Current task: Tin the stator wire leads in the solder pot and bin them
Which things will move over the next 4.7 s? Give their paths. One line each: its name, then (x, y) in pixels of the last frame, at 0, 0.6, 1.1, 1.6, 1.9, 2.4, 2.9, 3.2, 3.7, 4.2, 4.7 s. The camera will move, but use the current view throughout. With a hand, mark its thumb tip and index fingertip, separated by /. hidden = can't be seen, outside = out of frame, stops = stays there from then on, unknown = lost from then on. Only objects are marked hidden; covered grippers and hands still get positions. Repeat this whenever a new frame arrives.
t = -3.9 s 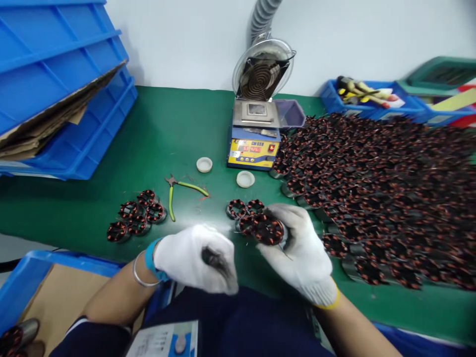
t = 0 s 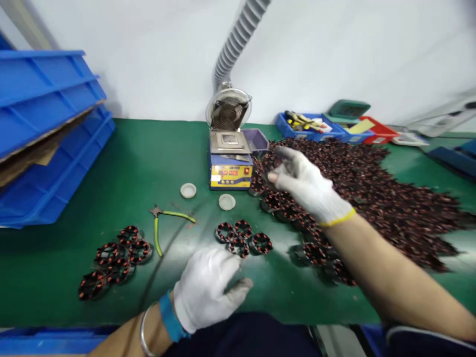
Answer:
copper-wound stator: (278, 165) (267, 243) stops
copper-wound stator: (309, 254) (312, 258) (314, 262) (241, 264) (250, 272) hidden (273, 301) (243, 272) (254, 282) (248, 271) (252, 272)
left hand: (247, 280)/(242, 269) (242, 273)/(243, 261) (238, 269)/(240, 259) (246, 282)/(236, 241) (249, 288)/(238, 244) unknown
right hand: (268, 173)/(273, 154) (278, 256)/(280, 234) (299, 265)/(298, 247) (270, 281)/(255, 229) (253, 251)/(251, 255) (241, 267)/(244, 278) (251, 267)/(257, 280) (269, 266)/(265, 243) (250, 270)/(240, 246) (258, 264)/(246, 246) (250, 257)/(249, 238)

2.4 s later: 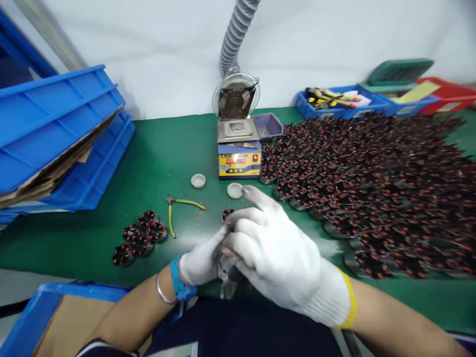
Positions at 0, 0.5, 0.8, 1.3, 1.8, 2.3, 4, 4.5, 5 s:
copper-wound stator: (231, 260) (229, 242) (220, 231) (237, 245) (243, 240) (239, 235) hidden (219, 125) (227, 108)
right hand: (229, 238)/(233, 248) (238, 239)/(243, 249) (262, 242)/(258, 221) (248, 248)/(236, 225) (258, 244)/(242, 225) (248, 236)/(245, 218) unknown

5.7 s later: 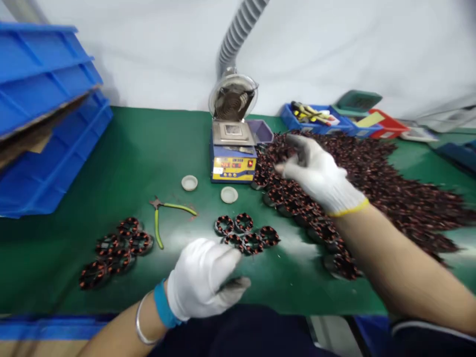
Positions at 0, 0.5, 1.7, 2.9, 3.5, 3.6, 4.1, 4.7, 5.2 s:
copper-wound stator: (295, 155) (267, 255) hidden hidden (266, 263) stops
copper-wound stator: (341, 266) (341, 266) (221, 243) (221, 253) (232, 244) (241, 246) (243, 249) (259, 243) (252, 254)
left hand: (246, 283)/(244, 260) (232, 275)/(241, 260) (209, 229)/(233, 249) (219, 231)/(224, 244) (251, 275)/(220, 235) (256, 276)/(228, 234) (251, 270)/(230, 238) (244, 281)/(224, 278) (221, 232)/(214, 234)
right hand: (277, 164)/(290, 143) (265, 265)/(279, 233) (247, 263)/(241, 257) (249, 258)/(238, 258) (262, 238)/(265, 249) (271, 238)/(266, 245) (245, 269)/(239, 225) (254, 248)/(257, 224) (252, 257)/(244, 238)

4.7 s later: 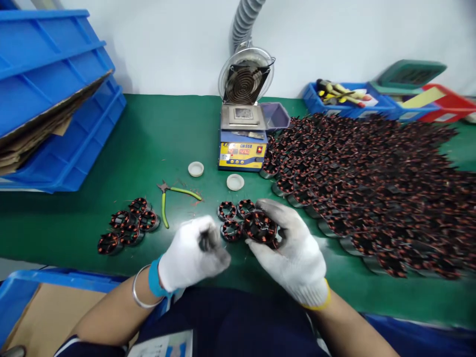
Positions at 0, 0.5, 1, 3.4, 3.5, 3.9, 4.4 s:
copper-wound stator: (262, 229) (253, 238) (253, 237) hidden (243, 98) (254, 84) (296, 113)
left hand: (237, 257)/(218, 252) (218, 211)/(213, 214) (235, 231)/(222, 244) (225, 219)/(223, 214) (225, 218)/(222, 214) (230, 227)/(228, 221) (230, 226)/(229, 219)
right hand: (252, 230)/(257, 207) (250, 238)/(242, 219) (248, 235)/(247, 218) unknown

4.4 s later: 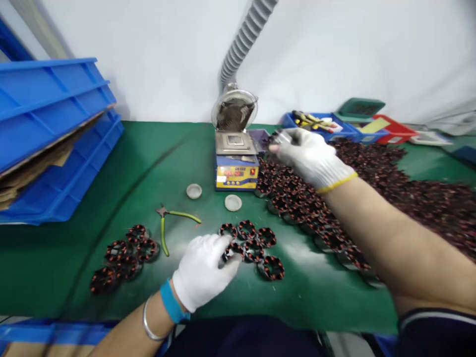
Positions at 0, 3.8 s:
left hand: (234, 251)/(231, 243) (206, 222)/(200, 214)
right hand: (269, 149)/(278, 141) (297, 287)/(290, 262)

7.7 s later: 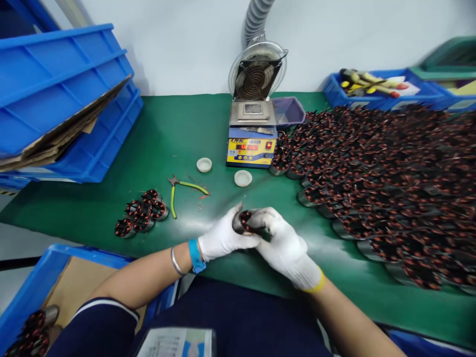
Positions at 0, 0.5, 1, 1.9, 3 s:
copper-wound stator: (245, 223) (235, 219) (225, 233) (230, 217) (254, 223)
left hand: (264, 242)/(250, 207) (235, 207)/(239, 209) (235, 209)/(233, 223) (243, 232)/(223, 191) (238, 219)/(228, 234)
right hand: (250, 227)/(249, 226) (250, 227)/(243, 224) (237, 225)/(231, 229) (235, 239)/(240, 204) (252, 230)/(258, 212)

